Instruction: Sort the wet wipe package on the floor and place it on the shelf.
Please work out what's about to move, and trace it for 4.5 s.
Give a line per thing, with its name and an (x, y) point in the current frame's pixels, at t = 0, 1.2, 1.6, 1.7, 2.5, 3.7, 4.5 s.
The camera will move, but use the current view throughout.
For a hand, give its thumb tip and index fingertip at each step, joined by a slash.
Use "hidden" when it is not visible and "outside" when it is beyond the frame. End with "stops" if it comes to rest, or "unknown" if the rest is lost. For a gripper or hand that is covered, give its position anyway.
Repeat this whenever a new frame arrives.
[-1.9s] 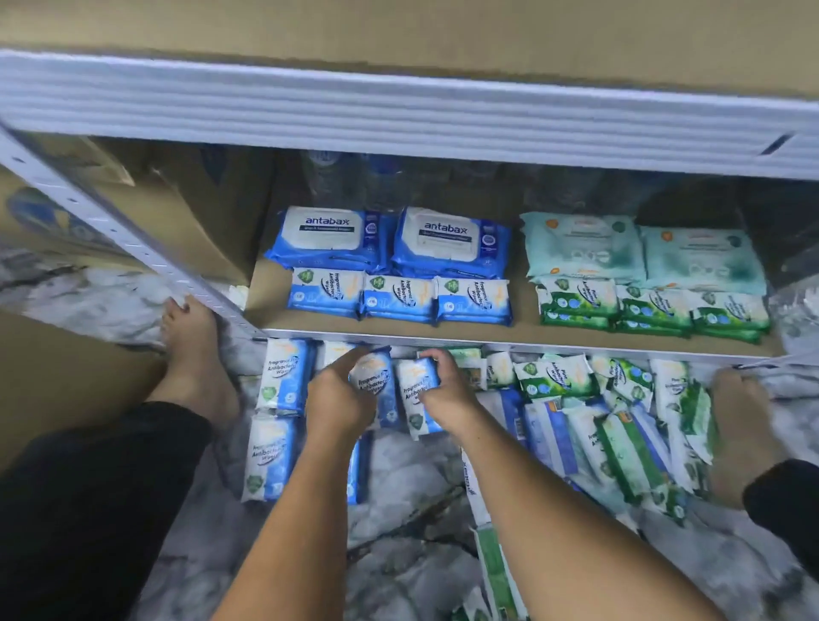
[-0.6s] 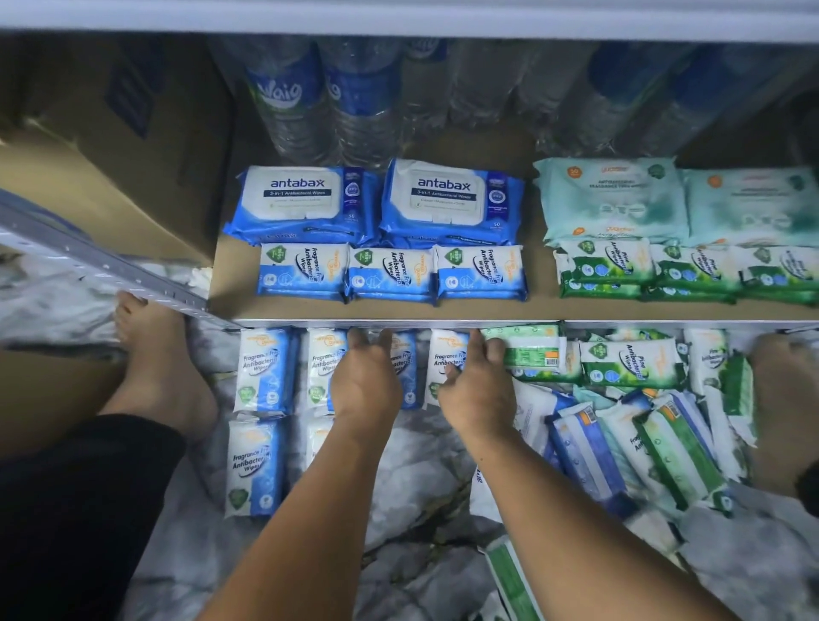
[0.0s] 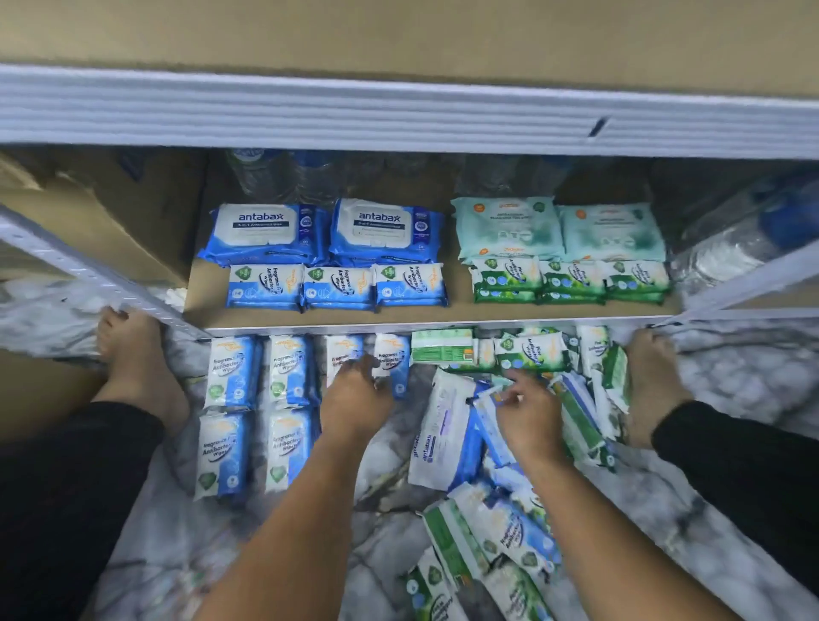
small blue wipes pack: (497, 417) (497, 417) (506, 410) (507, 411) (469, 438) (344, 478) (350, 437)
small blue wipes pack: hidden (535, 495) (549, 474) (548, 473) (530, 474) (413, 478) (390, 438)
left hand: (385, 379)/(377, 369) (498, 427)/(494, 453) (512, 410)/(495, 419) (507, 412)/(492, 419) (481, 458)/(447, 416) (357, 501)/(337, 444) (334, 452)/(332, 401)
right hand: (514, 403)/(504, 381) (510, 535)/(521, 519) (550, 492)/(557, 481) (549, 491)/(556, 480) (535, 481)/(537, 473) (419, 488)/(436, 432) (401, 441)/(404, 404)

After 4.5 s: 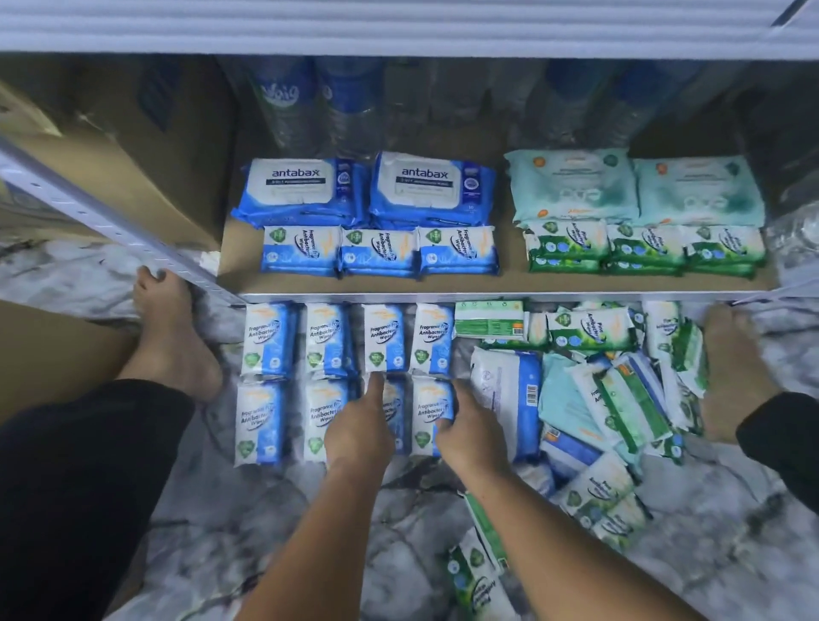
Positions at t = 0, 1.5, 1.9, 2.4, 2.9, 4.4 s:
small blue wipes pack: (535, 479) (543, 491) (521, 439) (509, 407) (506, 405) (383, 413)
small blue wipes pack: (644, 382) (644, 382) (644, 382) (590, 383) (579, 385) (437, 419)
left hand: (373, 427)/(372, 374) (557, 482)/(537, 501) (536, 422)/(519, 426) (531, 418)/(501, 361) (522, 413)/(498, 364) (362, 421)/(365, 377)
right hand: (444, 419)/(448, 380) (626, 464)/(628, 436) (607, 439)/(610, 420) (589, 408)/(624, 393) (568, 404)/(606, 385) (444, 435)/(447, 388)

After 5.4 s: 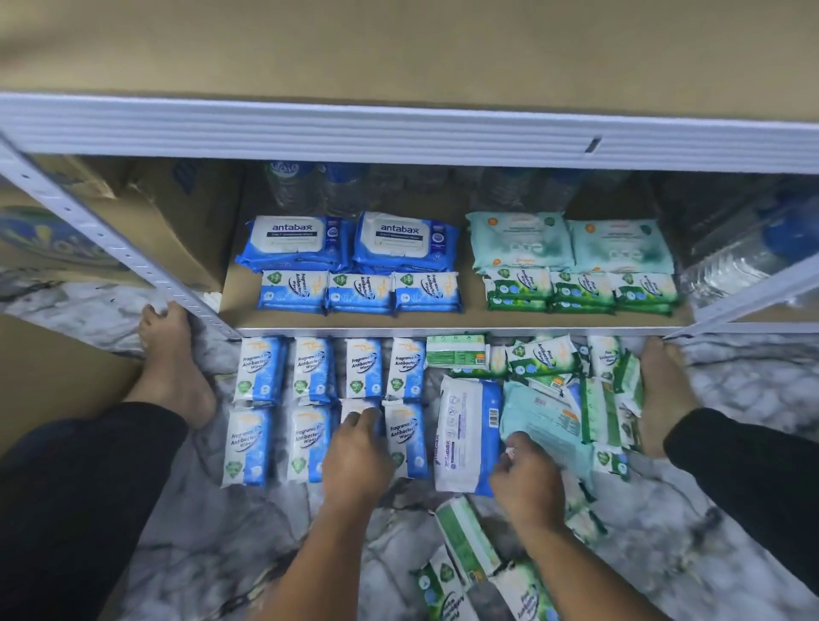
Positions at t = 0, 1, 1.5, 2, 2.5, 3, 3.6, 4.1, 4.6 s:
small blue wipes pack: hidden (529, 476) (526, 471) (503, 475) (533, 449) (488, 432) (493, 445) (482, 417) (430, 437)
small blue wipes pack: hidden (584, 391) (586, 390) (584, 410) (577, 460) (573, 441) (570, 447) (606, 410) (506, 444)
left hand: (373, 439)/(376, 416) (512, 482)/(519, 451) (520, 488)/(518, 451) (517, 498)/(508, 450) (561, 473)/(533, 409) (505, 430)/(473, 388) (492, 423)/(471, 388) (481, 440)/(459, 374) (429, 455)/(408, 395)
right hand: (506, 462)/(505, 448) (570, 408)/(592, 376) (569, 407)/(587, 392) (558, 431)/(570, 390) (562, 453)/(563, 399) (564, 442)/(580, 384) (563, 438)/(571, 398) (624, 388)/(632, 375) (509, 453)/(523, 390)

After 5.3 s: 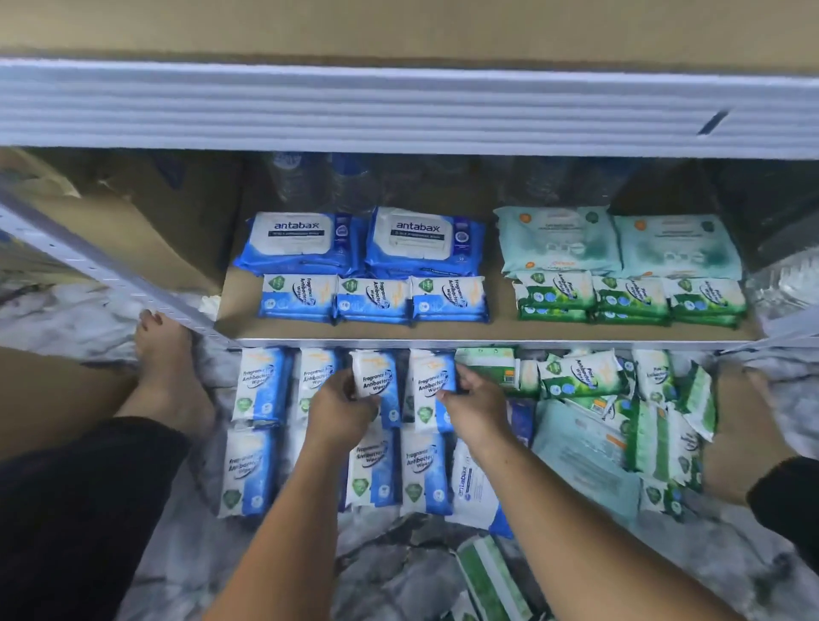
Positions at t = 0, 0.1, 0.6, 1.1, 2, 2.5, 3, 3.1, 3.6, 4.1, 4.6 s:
large blue Antabax wipes pack: (489, 474) (489, 474) (489, 474) (489, 474) (493, 449) (503, 461) (530, 490) (526, 496) (531, 504) (526, 506) (521, 505)
large mint green wipes pack: (589, 457) (589, 457) (589, 457) (589, 457) (583, 452) (601, 465) (640, 526) (639, 533) (629, 525) (626, 503) (616, 497)
left hand: (375, 401)/(363, 402) (370, 388)/(354, 391) (366, 384)/(348, 369) (429, 432)/(433, 434) (545, 476)/(496, 409) (550, 474)/(499, 416) (552, 476)/(531, 460) (544, 483)/(522, 457) (524, 493)/(504, 455) (498, 512)/(545, 465) (490, 492)/(563, 471)
right hand: (441, 393)/(448, 364) (433, 382)/(443, 354) (426, 380)/(438, 371) (549, 487)/(546, 468) (585, 491)/(603, 415) (592, 497)/(604, 437) (651, 512)/(627, 517) (633, 532)/(622, 533) (657, 550)/(638, 510) (605, 529)/(669, 486) (593, 525)/(660, 487)

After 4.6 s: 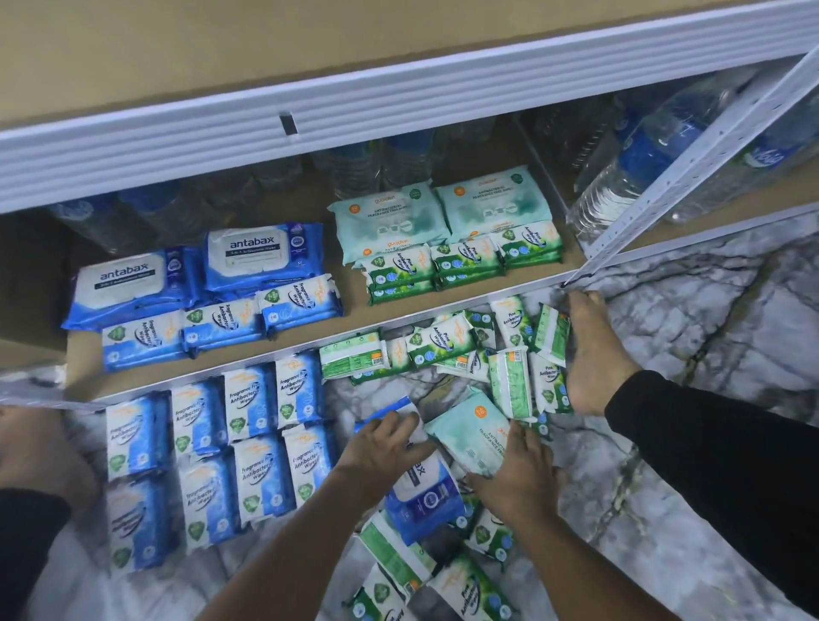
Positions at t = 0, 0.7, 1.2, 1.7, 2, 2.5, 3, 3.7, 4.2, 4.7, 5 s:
large blue Antabax wipes pack: (409, 471) (393, 495) (297, 438) (253, 261) (258, 247) stops
large mint green wipes pack: (482, 438) (480, 435) (433, 361) (395, 233) (379, 215) (384, 203) (380, 211) (387, 212) stops
small green wipes pack: (352, 355) (352, 355) (352, 355) (352, 355) (352, 355) (352, 355) (352, 355) (352, 355) (371, 361) (388, 411) (358, 430)
small green wipes pack: (388, 359) (388, 359) (388, 359) (388, 359) (388, 359) (388, 359) (388, 359) (388, 359) (406, 361) (432, 416) (426, 430)
left hand: (376, 468)/(435, 430) (353, 493)/(391, 427) (283, 472)/(289, 370) (255, 299)/(249, 225) (264, 280)/(253, 222) (256, 277)/(256, 219) (257, 278)/(257, 218) (316, 343)/(322, 321) (357, 372)/(352, 333) (387, 432)/(382, 387) (367, 451)/(366, 440)
right hand: (467, 468)/(520, 417) (479, 480)/(516, 410) (434, 417)/(458, 330) (400, 269)/(395, 195) (389, 244)/(378, 179) (387, 240)/(381, 174) (394, 232)/(370, 182) (411, 303)/(404, 292) (406, 372)/(403, 346) (430, 425)/(426, 405) (450, 441)/(433, 410)

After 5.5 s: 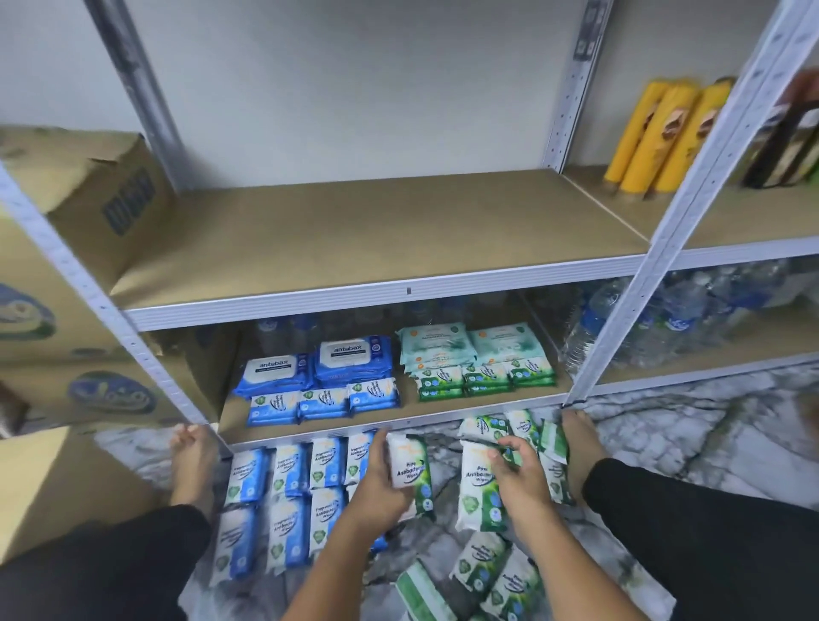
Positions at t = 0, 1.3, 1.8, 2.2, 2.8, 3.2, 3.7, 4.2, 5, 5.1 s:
small green wipes pack: (409, 475) (413, 444) stops
small green wipes pack: (481, 487) (458, 446) (442, 442) stops
small green wipes pack: hidden hidden hidden outside outside outside outside (436, 552) (428, 502) (425, 499)
small green wipes pack: hidden hidden hidden outside outside outside outside (479, 495) (482, 488) (482, 487)
left hand: (417, 497)/(393, 427) (416, 455)/(405, 423) (411, 458)/(404, 427) (409, 451)/(401, 436) (407, 619)/outside outside outside (439, 560)/(420, 516) (439, 503)/(417, 462) (436, 497)/(414, 458)
right hand: (491, 452)/(492, 449) (456, 443)/(466, 415) (448, 440)/(453, 418) (460, 443)/(463, 430) (485, 607)/(484, 598) outside outside (471, 525)/(489, 478) (482, 502)/(483, 451) (482, 498)/(483, 448)

